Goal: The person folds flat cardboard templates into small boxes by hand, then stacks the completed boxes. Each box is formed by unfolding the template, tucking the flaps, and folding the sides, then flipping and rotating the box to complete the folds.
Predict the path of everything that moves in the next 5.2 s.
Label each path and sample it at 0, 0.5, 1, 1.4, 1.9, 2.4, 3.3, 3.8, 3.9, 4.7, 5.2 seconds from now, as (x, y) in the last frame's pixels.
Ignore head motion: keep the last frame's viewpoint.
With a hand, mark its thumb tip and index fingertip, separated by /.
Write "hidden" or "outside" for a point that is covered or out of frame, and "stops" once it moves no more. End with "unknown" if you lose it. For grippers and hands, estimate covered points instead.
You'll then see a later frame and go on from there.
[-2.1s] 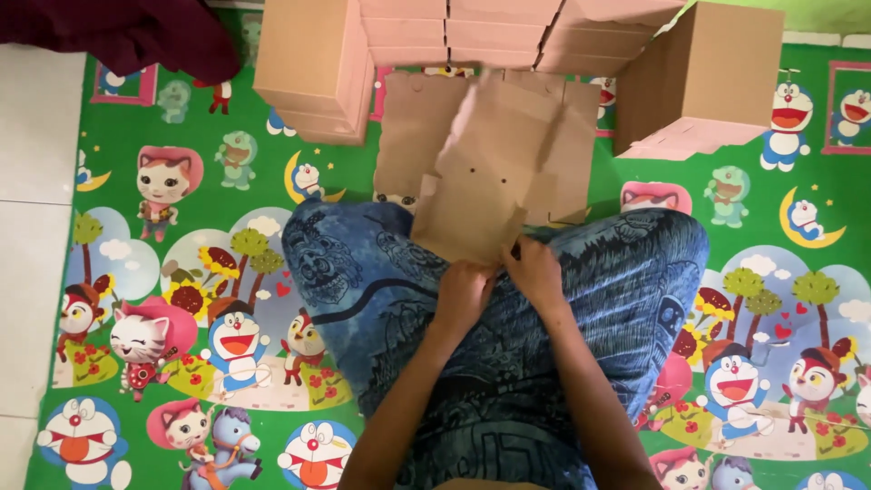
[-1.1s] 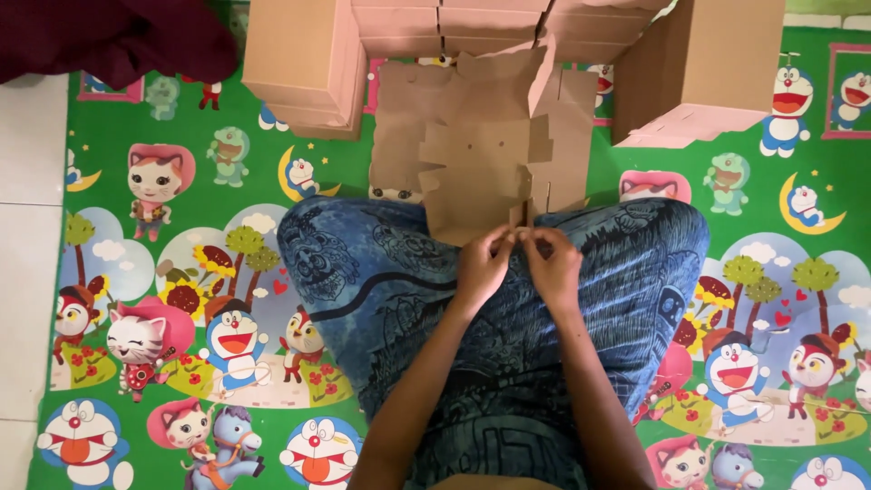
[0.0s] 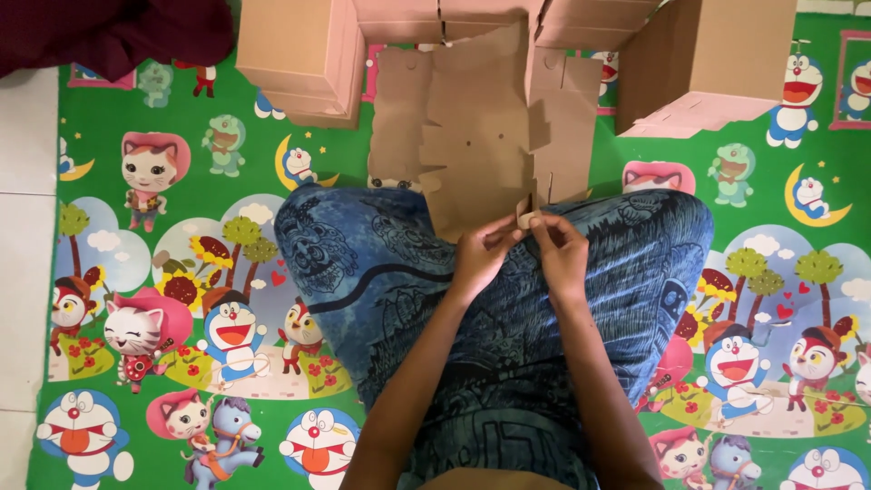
left hand: (524, 233)/(518, 214) (520, 229)/(519, 212) (447, 207)/(440, 178) (442, 215)/(434, 208) (442, 212)/(435, 207) (433, 216)/(438, 224) stops

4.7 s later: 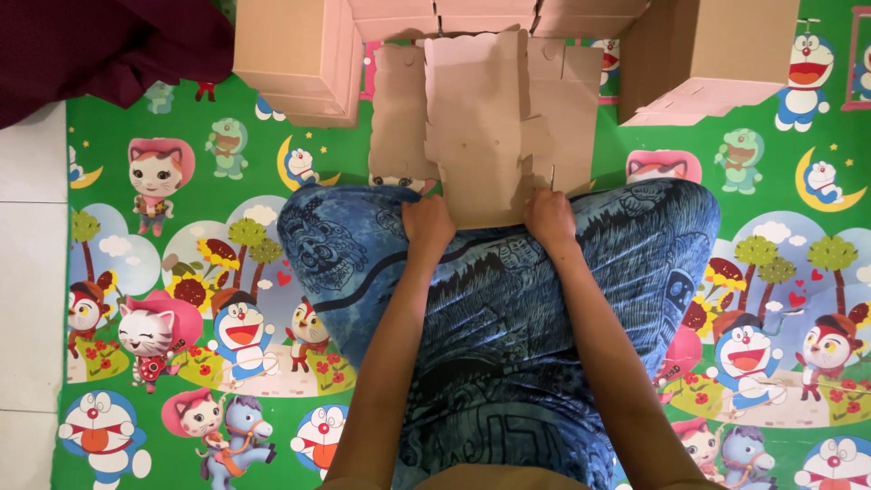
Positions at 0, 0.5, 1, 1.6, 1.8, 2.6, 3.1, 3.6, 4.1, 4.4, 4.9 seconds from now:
brown cardboard folding box: (479, 137) (480, 136) (480, 133) (499, 137) (492, 141) (487, 159) (482, 161) (485, 160) stops
left hand: (436, 213)/(442, 220) (436, 214)/(442, 221) (446, 203)/(444, 222) (514, 155)/(501, 139) (568, 132)/(524, 102) (527, 187)/(531, 173) (522, 183)/(520, 171) (523, 179)/(519, 170) (522, 183)/(520, 173) (521, 186)/(526, 177) (510, 193)/(519, 184)
right hand: (526, 203)/(542, 204) (526, 203)/(542, 204) (530, 201)/(541, 205) (534, 177)/(536, 179) (522, 191)/(525, 186) (536, 178)/(536, 183) (536, 180)/(528, 186) (535, 191)/(534, 186) (530, 196)/(533, 190) (528, 187)/(530, 187) (531, 185)/(540, 172)

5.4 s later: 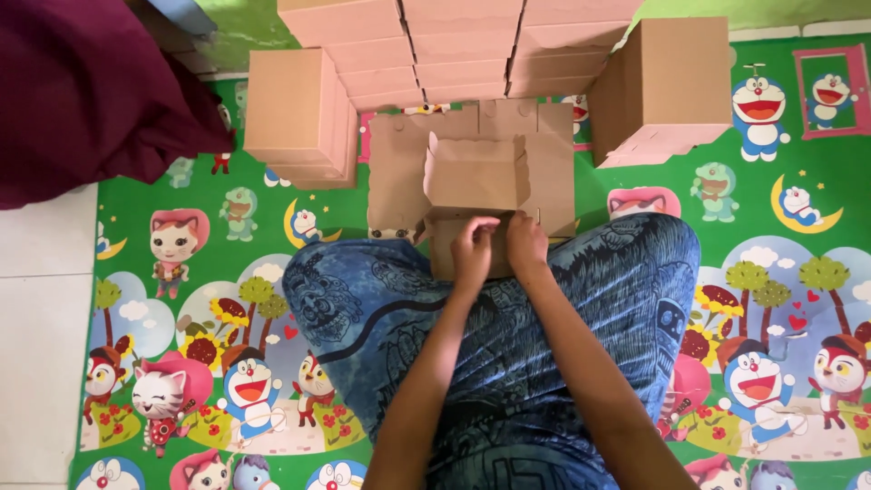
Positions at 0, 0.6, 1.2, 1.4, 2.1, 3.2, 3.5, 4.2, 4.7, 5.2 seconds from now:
brown cardboard folding box: (476, 207) (475, 202) (484, 165) (499, 163) (459, 195) (454, 192) (454, 193) (453, 194) (454, 201) (466, 195)
left hand: (484, 229)/(497, 220) (436, 222)/(428, 211) (450, 215)/(444, 205) (479, 218)/(489, 198) (497, 232)/(493, 231) (486, 217)/(487, 208) (486, 218)/(486, 208) (477, 214)/(477, 213) (486, 230)/(483, 222) (495, 227)/(493, 239)
right hand: (519, 222)/(523, 218) (519, 217)/(522, 210) (544, 151)/(542, 133) (498, 193)/(517, 202) (505, 217)/(514, 222) (499, 218)/(501, 216) (495, 223)/(498, 222) (506, 206)/(525, 203) (523, 217)/(532, 218) (531, 223)/(538, 229)

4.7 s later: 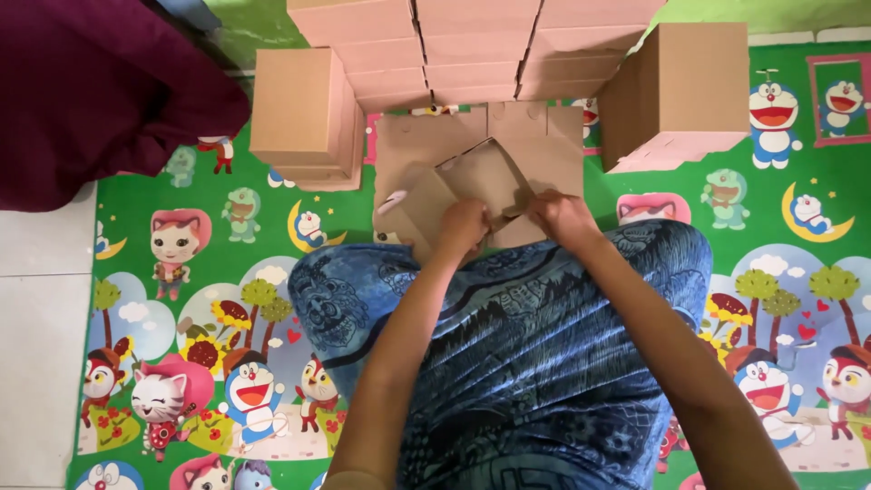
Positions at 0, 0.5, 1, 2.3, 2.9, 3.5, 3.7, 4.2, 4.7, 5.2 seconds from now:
brown cardboard folding box: (459, 197) (470, 192) (504, 185) (480, 190) (491, 224) (481, 257) (479, 257) (481, 256) (487, 254) (480, 251)
left hand: (490, 228)/(487, 220) (499, 224)/(497, 237) (474, 221)/(491, 193) (445, 217)/(445, 193) (464, 264)/(444, 252) (518, 299)/(507, 303) (513, 303)/(507, 300) (505, 298)/(499, 287) (504, 300)/(494, 280) (508, 284)/(503, 275)
right hand: (528, 215)/(537, 216) (536, 221)/(542, 226) (501, 245)/(511, 246) (523, 187)/(528, 180) (551, 215)/(540, 197) (522, 288)/(525, 283) (524, 285)/(527, 283) (519, 293)/(522, 287) (510, 302)/(511, 298) (508, 296)/(538, 294)

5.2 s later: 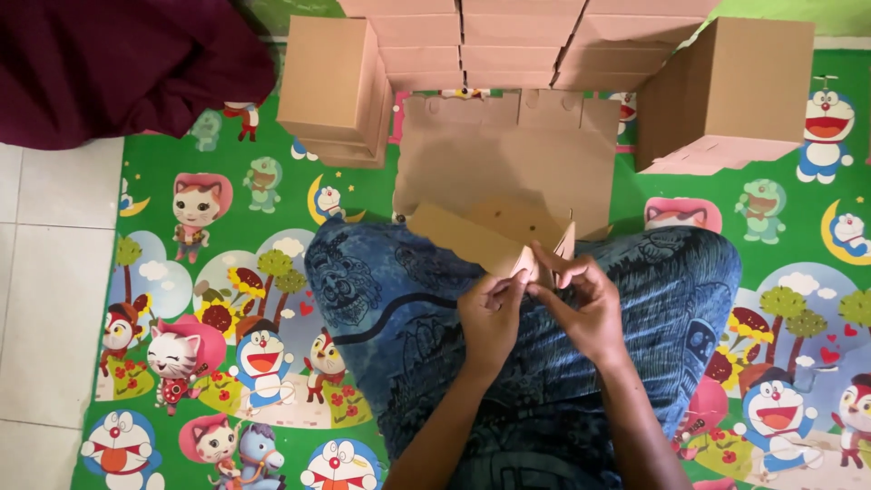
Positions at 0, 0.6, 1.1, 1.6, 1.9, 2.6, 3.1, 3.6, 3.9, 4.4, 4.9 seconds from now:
brown cardboard folding box: (499, 242) (495, 232) (507, 170) (505, 179) (505, 185) (507, 186) (505, 181) (509, 185) (509, 187) stops
left hand: (525, 278)/(521, 269) (511, 254)/(467, 221) (429, 179)/(423, 191) (490, 275)/(484, 249) (497, 275)/(478, 235) (503, 281)/(500, 267) (501, 253)/(497, 252) (512, 267)/(509, 257) (512, 269)/(506, 253) (514, 275)/(514, 252) (505, 263)/(504, 253)
right hand: (524, 292)/(556, 293) (535, 272)/(575, 233) (554, 211)/(581, 185) (518, 256)/(514, 265) (543, 240)/(534, 249) (528, 262)/(530, 260) (529, 258)/(530, 255) (523, 263)/(525, 261) (516, 263)/(519, 263) stops

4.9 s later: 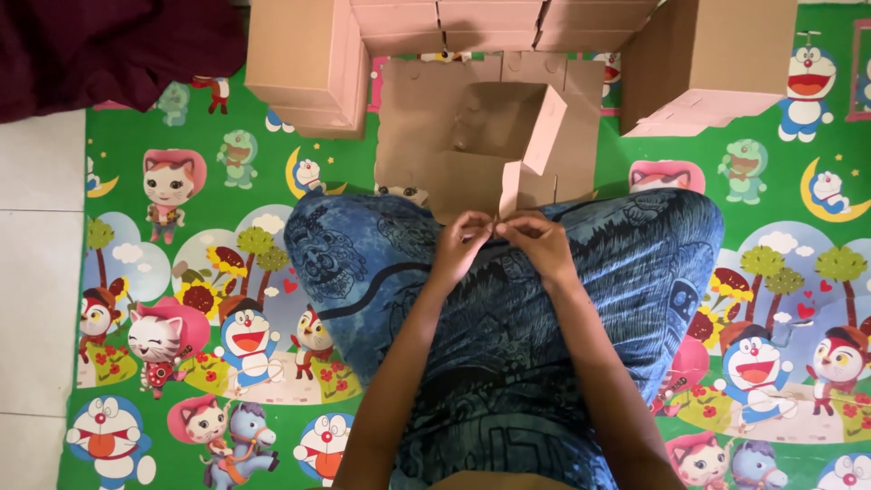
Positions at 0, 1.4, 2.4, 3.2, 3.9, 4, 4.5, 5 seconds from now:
brown cardboard folding box: (493, 155) (498, 150) (487, 129) (495, 134) (499, 120) (504, 109) (518, 121) (520, 147)
left hand: (491, 228)/(490, 218) (502, 220)/(501, 212) (460, 152)/(411, 137) (456, 142)/(446, 122) (460, 75)/(430, 40) (460, 80)/(449, 28) (467, 102)/(485, 63) (468, 155)/(477, 121)
right hand: (496, 229)/(503, 225) (481, 254)/(481, 242) (521, 155)/(534, 134) (531, 143)/(543, 144) (552, 90)/(551, 65) (565, 86)/(564, 42) (585, 111)/(586, 72) (577, 165)/(574, 134)

